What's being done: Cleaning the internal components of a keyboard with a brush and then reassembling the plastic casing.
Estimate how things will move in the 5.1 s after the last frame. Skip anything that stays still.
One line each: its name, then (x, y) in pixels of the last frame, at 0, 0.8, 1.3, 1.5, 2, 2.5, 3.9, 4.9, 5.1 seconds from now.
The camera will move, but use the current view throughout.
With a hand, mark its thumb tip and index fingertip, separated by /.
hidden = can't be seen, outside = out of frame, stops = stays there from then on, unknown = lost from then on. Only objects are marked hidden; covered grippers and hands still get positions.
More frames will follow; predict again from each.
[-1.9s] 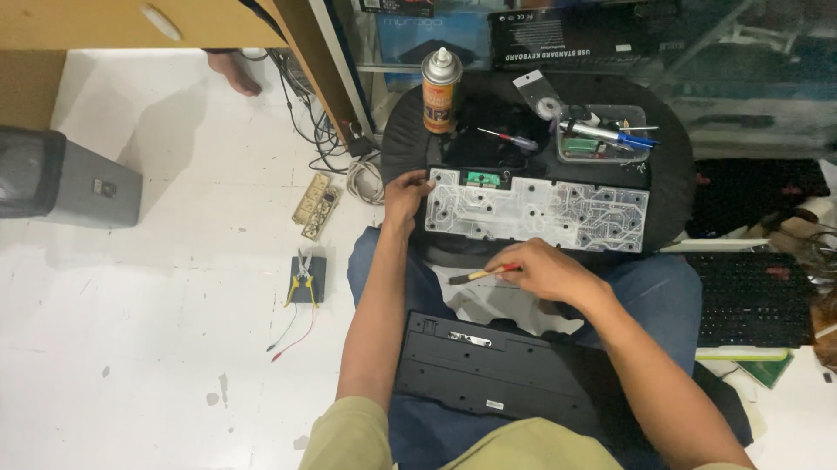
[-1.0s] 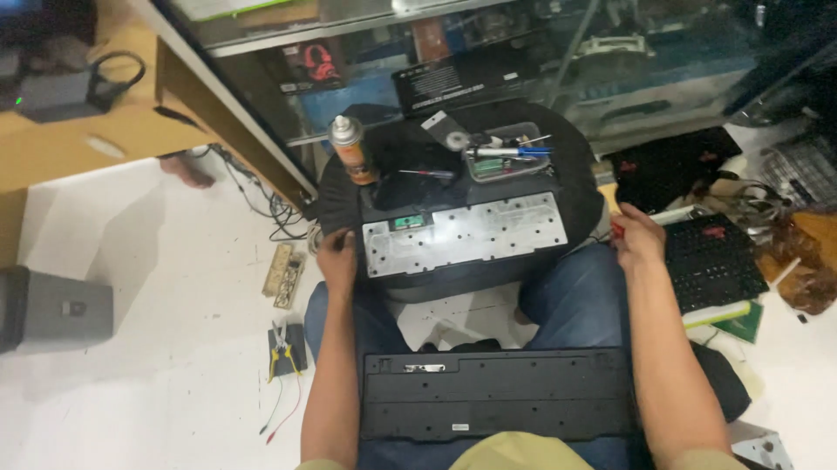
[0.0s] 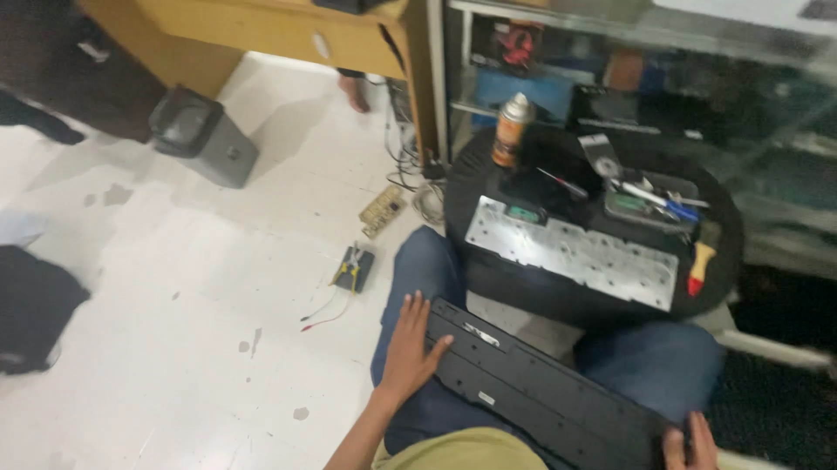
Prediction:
black plastic keyboard back cover: (549, 398) (548, 390) (510, 313) (518, 271) (584, 319) (592, 285) (554, 277) (575, 259) (576, 257)
left hand: (451, 338)/(428, 301) (431, 326)/(420, 290) (492, 369)/(476, 297) (506, 314)/(503, 285) (547, 316)/(564, 301) (477, 252)/(475, 241) (449, 231)/(452, 227) (471, 234)/(462, 225) (473, 235)/(464, 224)
right hand: (673, 431)/(693, 414) (687, 421)/(718, 411) (623, 401)/(630, 390) (566, 408)/(583, 387) (696, 307)/(702, 288) (693, 331)/(723, 331) (666, 340)/(658, 307) (678, 293)/(689, 288) (681, 292)/(693, 286)

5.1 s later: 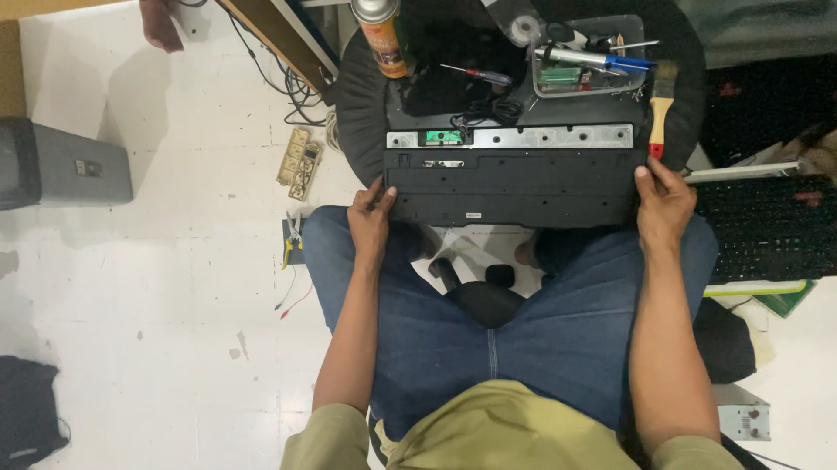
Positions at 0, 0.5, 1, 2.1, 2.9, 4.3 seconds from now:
black plastic keyboard back cover: (511, 187) (511, 191) (510, 175) (511, 172) (517, 173) (522, 167)
left hand: (392, 190)/(380, 176) (386, 189)/(375, 175) (394, 187)/(381, 179) (394, 178)/(379, 168) (391, 180)/(381, 167) (397, 165)/(387, 155)
right hand: (639, 168)/(651, 155) (644, 176)/(658, 156) (636, 157)/(648, 144) (636, 157)/(644, 144) (651, 162)/(663, 144) (650, 165)/(664, 144)

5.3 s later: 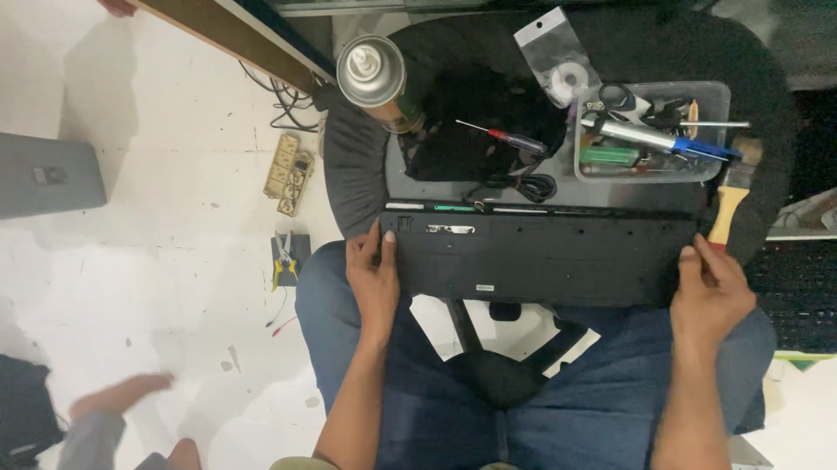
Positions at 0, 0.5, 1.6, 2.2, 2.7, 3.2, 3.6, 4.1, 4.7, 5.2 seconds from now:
black plastic keyboard back cover: (536, 258) (532, 253) (524, 234) (525, 243) (539, 233) (537, 231) (538, 233) (533, 239) (539, 259) (538, 271)
left hand: (389, 235)/(376, 219) (384, 233)/(372, 214) (382, 214)/(374, 205) (385, 216)/(383, 214) (392, 223)/(380, 211) (387, 222)/(385, 211) (391, 218)/(384, 209) (378, 220)/(383, 220) (378, 237)/(378, 227) (376, 243)/(373, 237)
right hand: (692, 251)/(702, 237) (691, 242)/(698, 227) (681, 241)/(693, 224) (678, 252)/(694, 240) (687, 242)/(701, 231) (687, 233)/(696, 226) (691, 239)/(702, 232) (701, 228)/(687, 220) (719, 241)/(711, 229) (725, 248)/(721, 243)

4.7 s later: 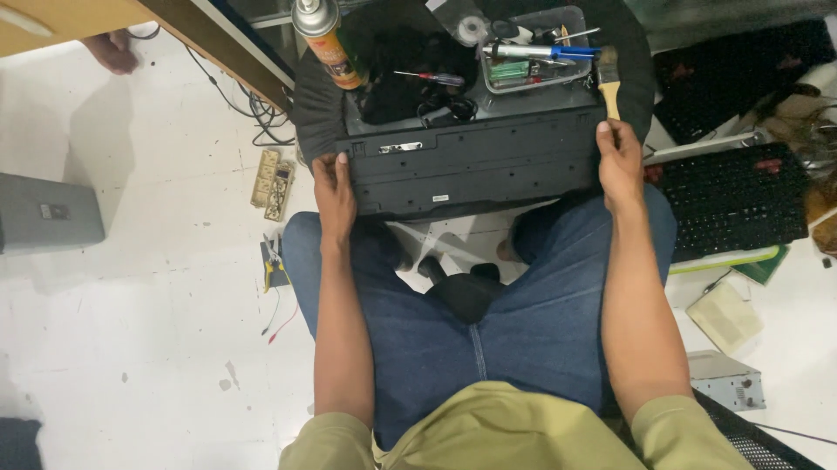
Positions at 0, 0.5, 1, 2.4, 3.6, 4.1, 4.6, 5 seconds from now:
black plastic keyboard back cover: (472, 162) (472, 168) (460, 162) (420, 148) (350, 136) (337, 134) (334, 135) (327, 129)
keyboard body with circuit membrane: hidden hidden hidden (418, 155) (309, 132) (306, 129) (306, 132) (283, 122)
left hand: (337, 153)/(338, 158) (335, 158)/(336, 167) (332, 156)/(327, 164) (307, 159)/(278, 84) (266, 164)/(283, 61) (267, 138)/(278, 56) (276, 137)/(278, 54) (327, 164)/(270, 57)
right hand: (605, 121)/(603, 121) (606, 118)/(608, 123) (568, 145)/(582, 123) (544, 157)/(552, 139) (361, 205)/(342, 69) (347, 204)/(344, 65) stops

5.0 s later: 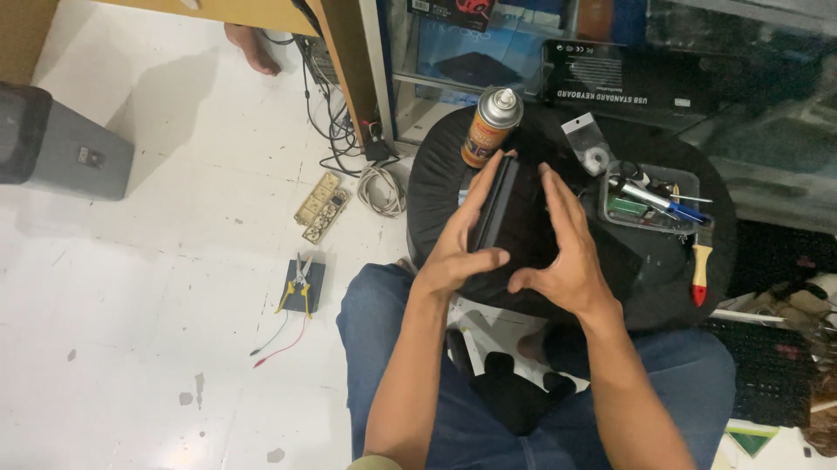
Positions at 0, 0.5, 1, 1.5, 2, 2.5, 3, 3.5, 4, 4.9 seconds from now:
black plastic keyboard back cover: (534, 232) (540, 246) (542, 245) (540, 238) (542, 242) (549, 247) (544, 246) (549, 257) (555, 258) (546, 260)
keyboard body with circuit membrane: (489, 209) (473, 206) (465, 205) (471, 201) hidden hidden hidden (556, 229) (558, 246) (559, 230)
left hand: (519, 262)/(502, 150) (480, 261)/(482, 153) (470, 257)/(475, 154) (484, 254)/(481, 148) (458, 227)/(445, 152) (455, 220)/(442, 156) (437, 239)/(438, 163) (432, 258)/(443, 181) (418, 224)/(428, 206) (421, 240)/(424, 192)
right hand: (504, 296)/(546, 175) (505, 181)/(500, 156) (491, 176)/(484, 157) (491, 170)/(486, 155) (499, 285)/(525, 233) (514, 273)/(529, 261) (558, 274)/(571, 261) (672, 264)/(676, 250) (679, 276)/(690, 269) (683, 269)/(689, 257)

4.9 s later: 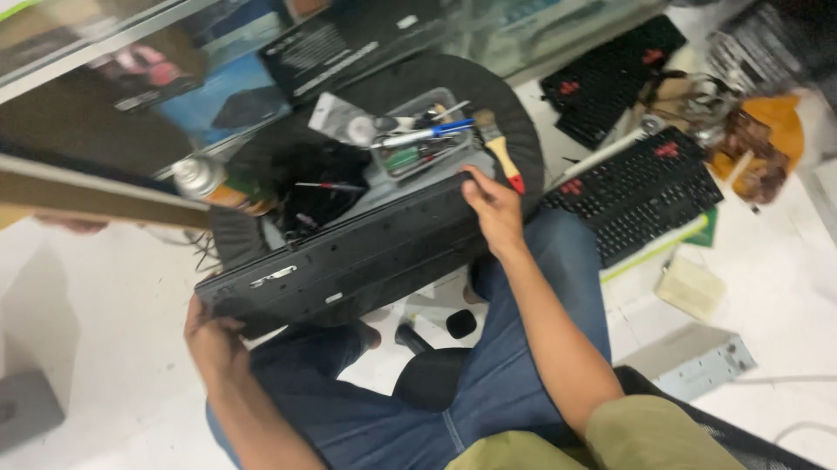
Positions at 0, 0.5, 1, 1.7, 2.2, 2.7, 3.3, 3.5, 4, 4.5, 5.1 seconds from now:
black plastic keyboard back cover: (351, 258) (365, 256) (368, 259) (376, 245) (377, 241) (370, 239) (373, 250) (374, 248) (366, 246) (369, 240) (366, 255)
keyboard body with circuit membrane: (343, 226) hidden hidden hidden hidden hidden hidden hidden (377, 272) (384, 270) (378, 282)
left hand: (239, 317)/(210, 278) (256, 312)/(234, 286) (265, 309)/(248, 294) (283, 316)/(271, 313) (286, 319)/(270, 314) (280, 317)/(269, 311) (319, 314)/(272, 326) (323, 316)/(275, 327) (313, 309)/(250, 296) (314, 308)/(273, 298) (299, 320)/(257, 314)
right hand: (466, 183)/(469, 167) (467, 198)/(471, 184) (464, 193)/(472, 181) (481, 220)/(488, 206) (482, 222)/(495, 204) (474, 219)/(486, 202) (450, 244)/(489, 211) (454, 243)/(490, 209) (445, 253)/(460, 208) (422, 255)/(415, 232) (415, 265)/(413, 250)

